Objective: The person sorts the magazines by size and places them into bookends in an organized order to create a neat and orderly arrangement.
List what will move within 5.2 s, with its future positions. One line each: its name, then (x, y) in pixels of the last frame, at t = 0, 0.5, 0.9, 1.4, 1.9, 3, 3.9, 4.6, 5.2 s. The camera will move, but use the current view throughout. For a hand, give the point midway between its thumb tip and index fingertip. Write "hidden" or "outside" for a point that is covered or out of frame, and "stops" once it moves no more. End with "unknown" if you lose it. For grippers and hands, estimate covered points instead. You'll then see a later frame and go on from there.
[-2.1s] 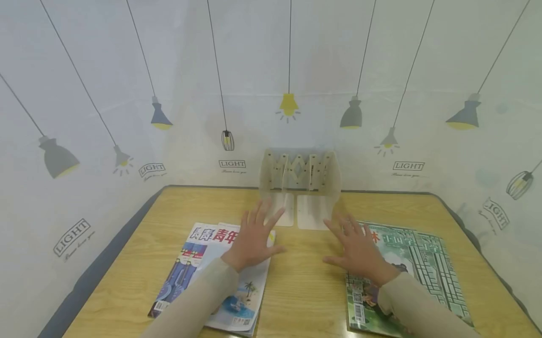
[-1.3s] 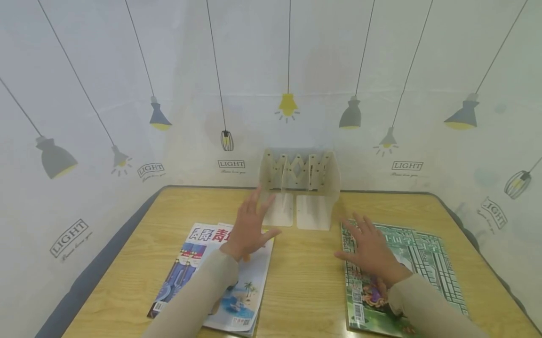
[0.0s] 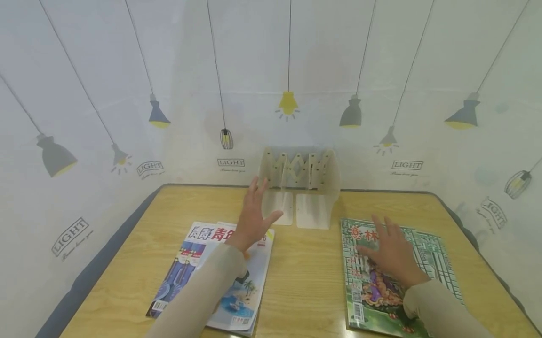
green illustrated magazine: (384, 277) (384, 277) (384, 277) (384, 277) (384, 277) (386, 276) (387, 276) (393, 268) (392, 263)
left hand: (275, 193) (270, 188) (269, 184) (268, 183) (266, 181) stops
right hand: (361, 226) (369, 227) (374, 229) (378, 233) (386, 239) (396, 241) (401, 238) (410, 230) (414, 228)

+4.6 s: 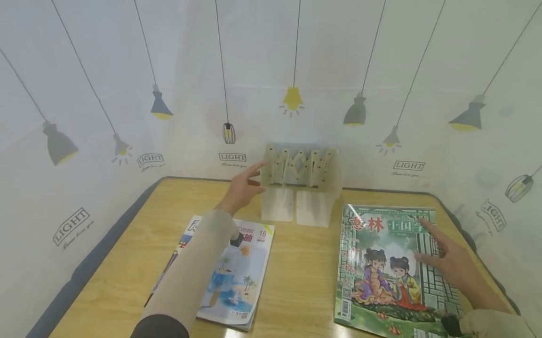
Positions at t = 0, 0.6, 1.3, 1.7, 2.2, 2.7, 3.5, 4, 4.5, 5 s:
green illustrated magazine: (392, 267) (391, 262) (389, 254) (377, 240) (367, 228) (357, 220) (354, 211) (354, 206) (352, 202) (347, 199)
right hand: (410, 230) (414, 228) (414, 223) (403, 216) (392, 211) (384, 208) (377, 204) (375, 200) (369, 197) (364, 196)

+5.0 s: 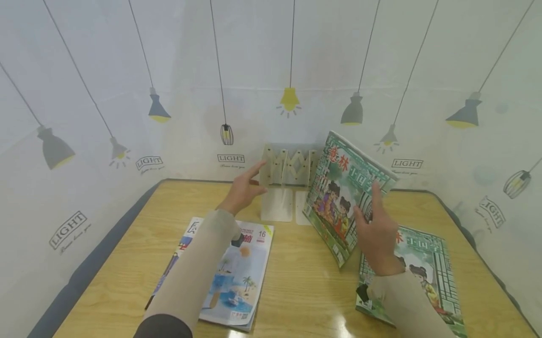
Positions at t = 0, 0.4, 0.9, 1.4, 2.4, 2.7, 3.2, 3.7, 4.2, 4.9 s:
green illustrated magazine: (346, 198) (346, 195) (337, 192) (331, 189) (324, 185) (322, 183) (321, 182) (320, 180) stops
right hand: (362, 195) (360, 191) (346, 193) (341, 201) (332, 199) (328, 197) (324, 195) (321, 193) (319, 196) (326, 203)

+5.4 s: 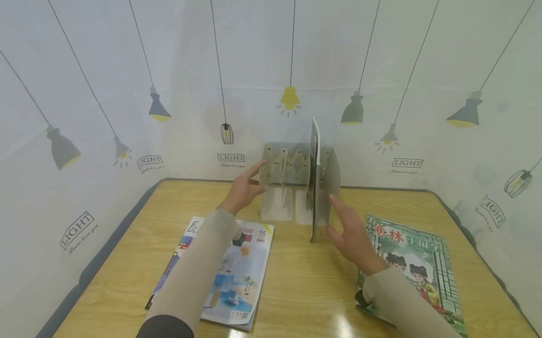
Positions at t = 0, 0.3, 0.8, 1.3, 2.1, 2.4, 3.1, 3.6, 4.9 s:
right hand: (326, 209) (328, 215) (332, 221) (340, 225) (360, 228) (366, 229) (379, 233) (391, 238) (421, 253)

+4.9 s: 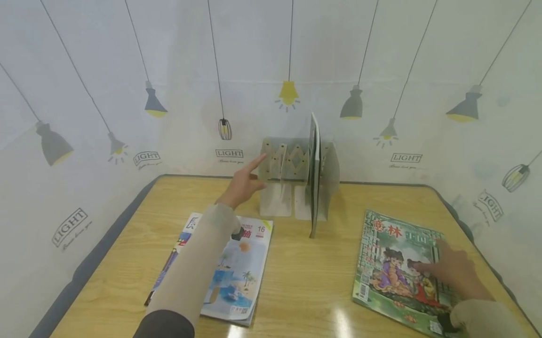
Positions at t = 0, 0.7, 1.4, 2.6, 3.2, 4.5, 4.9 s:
green illustrated magazine: (402, 269) (401, 269) (401, 268) (397, 255) (391, 246) (384, 226) (380, 220)
right hand: (419, 247) (419, 248) (425, 240) (425, 228) (420, 222) (413, 218) (408, 216)

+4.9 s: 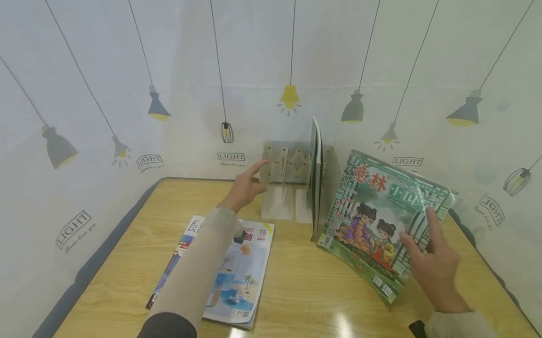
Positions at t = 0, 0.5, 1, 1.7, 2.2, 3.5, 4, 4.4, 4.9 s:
green illustrated magazine: (382, 223) (376, 217) (372, 212) (364, 206) (358, 202) (352, 201) (344, 198) (338, 191) (333, 187)
right hand: (409, 219) (400, 215) (393, 212) (377, 208) (370, 205) (363, 219) (351, 215) (344, 208) (338, 200)

